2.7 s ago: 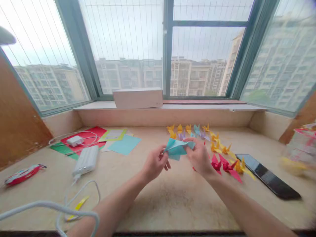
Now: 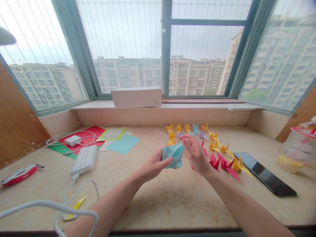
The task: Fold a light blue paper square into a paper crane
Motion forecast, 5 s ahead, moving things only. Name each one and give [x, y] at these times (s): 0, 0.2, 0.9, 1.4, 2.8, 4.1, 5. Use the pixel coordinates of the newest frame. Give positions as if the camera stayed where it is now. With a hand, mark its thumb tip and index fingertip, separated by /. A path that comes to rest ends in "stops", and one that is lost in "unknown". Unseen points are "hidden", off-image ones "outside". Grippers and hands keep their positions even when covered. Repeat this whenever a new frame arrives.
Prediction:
light blue folded paper: [174, 155] [173, 153] [173, 152] [175, 145] [171, 155] [171, 155] [168, 144]
left hand: [175, 159]/[177, 152] [173, 157]/[176, 155] [173, 152]/[173, 157] [171, 149]/[170, 155] [167, 147]/[168, 150] [166, 147]/[166, 151] [163, 143]/[165, 150]
right hand: [184, 141]/[181, 139] [180, 145]/[176, 141] [183, 140]/[182, 139] [180, 142]/[181, 149] [174, 151]/[174, 148] [176, 148]/[173, 149] [175, 158]/[166, 152]

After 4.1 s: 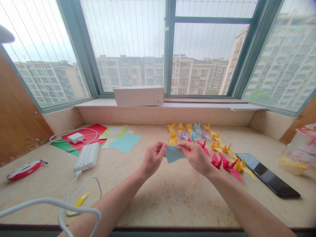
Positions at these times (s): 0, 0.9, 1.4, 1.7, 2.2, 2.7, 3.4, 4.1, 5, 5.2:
light blue folded paper: [173, 153] [170, 142] [177, 145] [178, 142] [178, 145] [178, 141] [179, 138] [180, 141] [181, 141] [179, 140]
left hand: [169, 146]/[168, 150] [166, 141]/[167, 149] [177, 153]/[180, 159] [178, 154]/[181, 160] [179, 154]/[182, 156] [175, 150]/[176, 161] [178, 151]/[180, 154] [179, 153]/[180, 162] [179, 153]/[179, 158] [176, 150]/[177, 157]
right hand: [178, 147]/[175, 148] [177, 157]/[168, 151] [181, 147]/[180, 148] [182, 146]/[180, 146] [182, 144]/[180, 145] [183, 143]/[182, 142] [179, 142]/[178, 144] [178, 145]/[174, 145] [182, 140]/[180, 140] [183, 139]/[185, 131]

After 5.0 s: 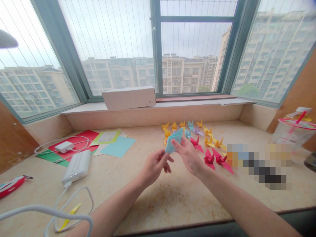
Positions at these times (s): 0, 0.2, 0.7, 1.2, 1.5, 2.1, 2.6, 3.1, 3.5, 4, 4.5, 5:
light blue folded paper: [173, 141] [171, 140] [165, 139] [167, 142] [167, 142] [166, 142] [165, 142] [161, 146] [162, 148] [163, 147] [165, 147] [165, 151]
left hand: [171, 153]/[172, 158] [168, 150]/[170, 157] [162, 146]/[167, 150] [164, 147]/[170, 153] [164, 147]/[171, 151] [167, 150]/[171, 150] [167, 151]/[171, 148] [168, 151]/[167, 149] [168, 153]/[167, 149] [167, 152]/[169, 149] [165, 152]/[162, 137] [155, 144]/[165, 141]
right hand: [173, 141]/[172, 140] [174, 139]/[176, 131] [173, 149]/[165, 144] [168, 152]/[165, 153] [170, 152]/[166, 152] [168, 154]/[166, 152] [168, 153]/[167, 155] [169, 157]/[166, 157] [168, 159]/[159, 148] [167, 155]/[162, 145] [172, 148]/[167, 146] [171, 148]/[169, 150]

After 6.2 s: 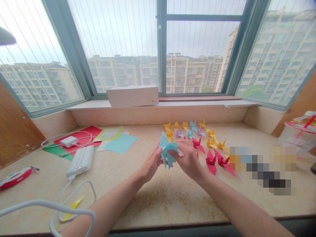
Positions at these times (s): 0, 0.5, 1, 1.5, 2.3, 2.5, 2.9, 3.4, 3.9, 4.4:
light blue folded paper: [167, 150] [167, 151] [172, 153] [172, 155] [166, 149] [168, 152] [167, 150] [170, 151] [165, 145] [168, 148]
left hand: [162, 147]/[168, 140] [163, 151]/[170, 142] [168, 154]/[176, 154] [172, 155]/[175, 159] [167, 147]/[167, 149] [170, 152]/[169, 152] [169, 153]/[170, 146] [170, 156]/[172, 148] [163, 145]/[165, 148] [168, 149]/[172, 154]
right hand: [169, 151]/[168, 151] [173, 150]/[168, 150] [173, 146]/[172, 146] [173, 146]/[171, 143] [170, 149]/[168, 149] unknown

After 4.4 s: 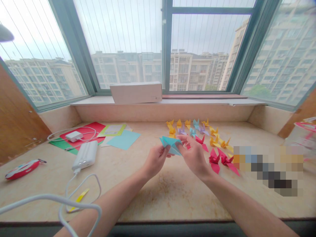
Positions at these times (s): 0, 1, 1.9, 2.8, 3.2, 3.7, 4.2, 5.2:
light blue folded paper: [171, 145] [169, 147] [169, 149] [165, 142] [168, 139] [170, 138] [172, 141] [173, 148]
left hand: [172, 146]/[175, 151] [173, 147]/[174, 149] [172, 148]/[174, 151] [162, 141]/[166, 138] [165, 142]/[166, 134] [161, 137]/[162, 138] [164, 140]/[163, 143] [161, 138]/[162, 145]
right hand: [178, 142]/[177, 138] [175, 146]/[174, 143] [176, 147]/[173, 146] [177, 149]/[169, 142] [179, 145]/[174, 140] [181, 141]/[177, 138] [178, 140]/[176, 136] [175, 143]/[173, 148]

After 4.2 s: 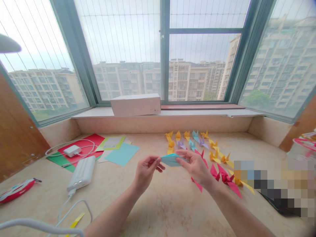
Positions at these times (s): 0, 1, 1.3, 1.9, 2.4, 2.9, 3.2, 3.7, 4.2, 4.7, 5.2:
light blue folded paper: [171, 159] [172, 167] [170, 167] [169, 165] [166, 165] [163, 164] [163, 164] [164, 166] [167, 170] [170, 167] [170, 161]
left hand: [162, 159]/[161, 160] [159, 157]/[161, 163] [157, 158]/[161, 161] [170, 167]/[171, 173] [169, 168]/[169, 174] [166, 169]/[166, 175] [166, 169]/[166, 174] [168, 169]/[169, 177] [168, 167]/[174, 171] [171, 165]/[174, 170] [169, 164]/[169, 170]
right hand: [176, 158]/[175, 153] [174, 161]/[172, 166] [176, 160]/[174, 168] [174, 162]/[171, 159] [172, 166]/[169, 164] [171, 168]/[167, 167] [172, 168]/[167, 167] [172, 168]/[168, 167] [174, 168]/[173, 157] [174, 161]/[172, 162] [175, 159]/[173, 157]

